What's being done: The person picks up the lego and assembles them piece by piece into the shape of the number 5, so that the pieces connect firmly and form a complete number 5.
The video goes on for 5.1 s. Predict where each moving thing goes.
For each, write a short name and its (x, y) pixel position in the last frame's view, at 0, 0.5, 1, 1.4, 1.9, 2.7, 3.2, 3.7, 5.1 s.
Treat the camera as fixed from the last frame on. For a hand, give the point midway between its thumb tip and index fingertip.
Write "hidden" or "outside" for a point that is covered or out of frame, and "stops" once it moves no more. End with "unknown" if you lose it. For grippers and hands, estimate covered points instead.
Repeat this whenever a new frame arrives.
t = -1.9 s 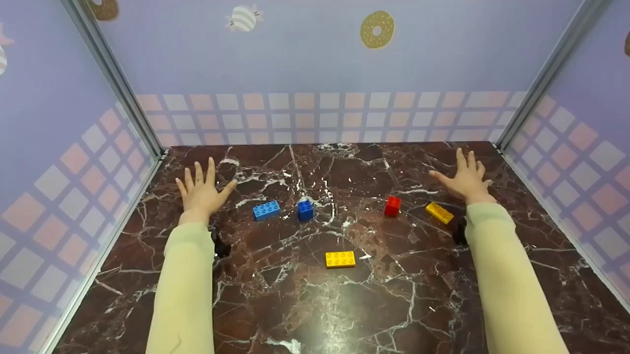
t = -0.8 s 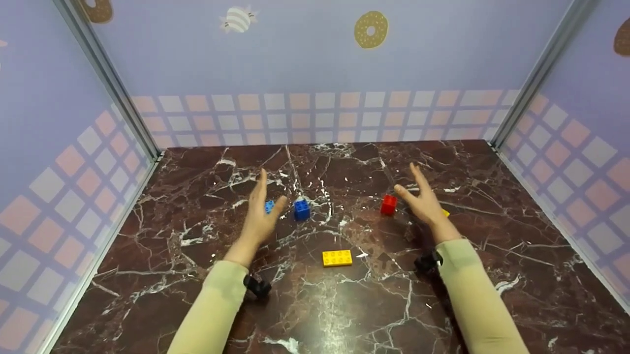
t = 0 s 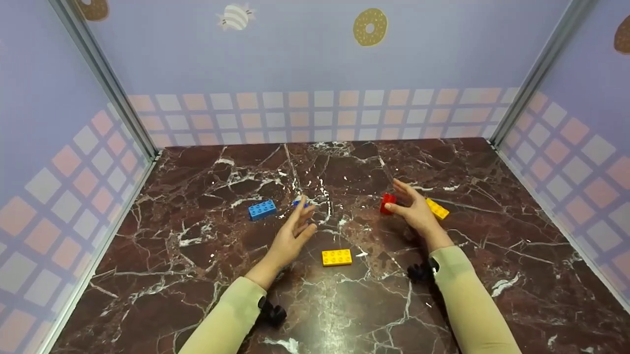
red square lego brick: (388, 205) (388, 205) (389, 202) (388, 203) (387, 204) (368, 212) (354, 222) (343, 235) (339, 241)
left hand: (307, 207) (325, 228) (331, 250) (330, 252) (328, 249) (326, 245) stops
right hand: (387, 189) (386, 195) (386, 195) (386, 197) (385, 199) (368, 206) (353, 218) (341, 232) (338, 238)

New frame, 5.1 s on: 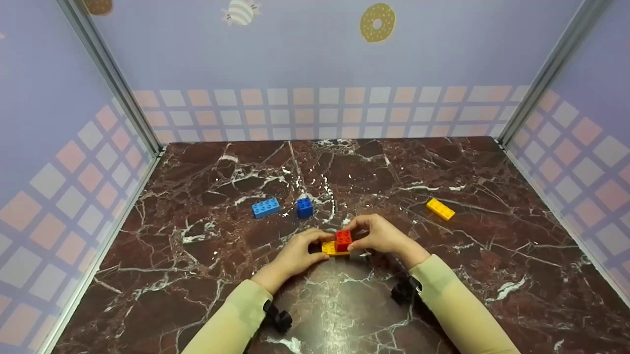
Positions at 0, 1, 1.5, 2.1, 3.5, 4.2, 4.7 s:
left hand: (328, 242) (328, 241) (328, 242) (329, 241) (323, 229) (307, 213) (293, 204)

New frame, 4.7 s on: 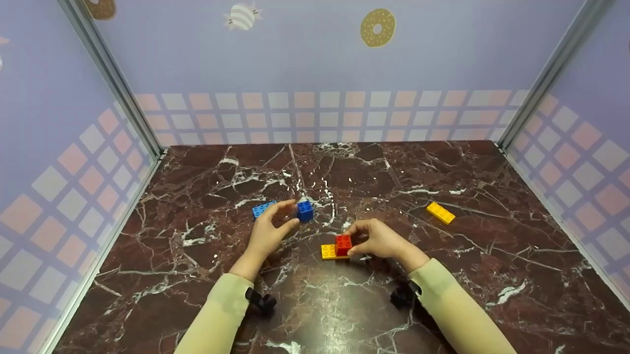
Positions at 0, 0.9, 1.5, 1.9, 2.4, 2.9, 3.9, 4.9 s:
light blue rectangular lego brick: (263, 208) (263, 208) (266, 209) (267, 211) (267, 211) (269, 203) (307, 210) (333, 228)
left hand: (293, 207) (270, 199) (265, 202) (264, 204) (262, 207) (261, 199) (296, 205) (321, 224)

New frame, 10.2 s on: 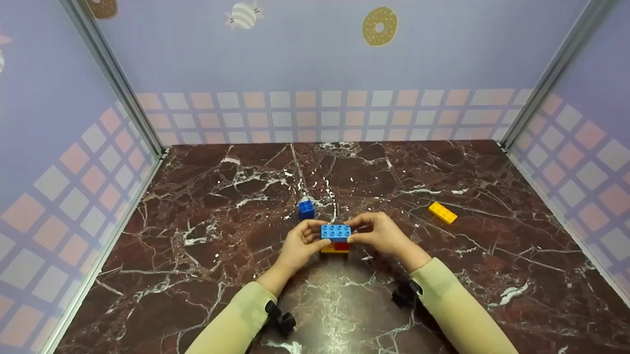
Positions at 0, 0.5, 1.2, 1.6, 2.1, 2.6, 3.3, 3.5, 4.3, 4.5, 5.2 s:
dark blue square lego brick: (306, 209) (306, 209) (306, 209) (306, 209) (306, 209) (306, 209) (307, 210) (307, 209) (308, 206) (309, 206) (323, 216)
left hand: (324, 229) (324, 228) (316, 220) (302, 212) (297, 206) (297, 200) (301, 203) (300, 203) (303, 202) (304, 202) (317, 210)

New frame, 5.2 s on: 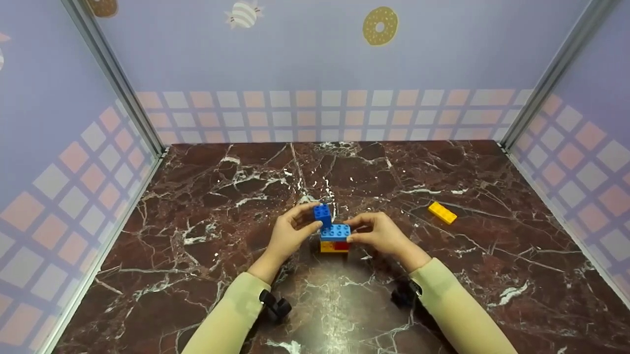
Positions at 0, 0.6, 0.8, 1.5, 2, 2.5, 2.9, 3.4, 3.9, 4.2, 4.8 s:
left hand: (317, 210) (322, 216) stops

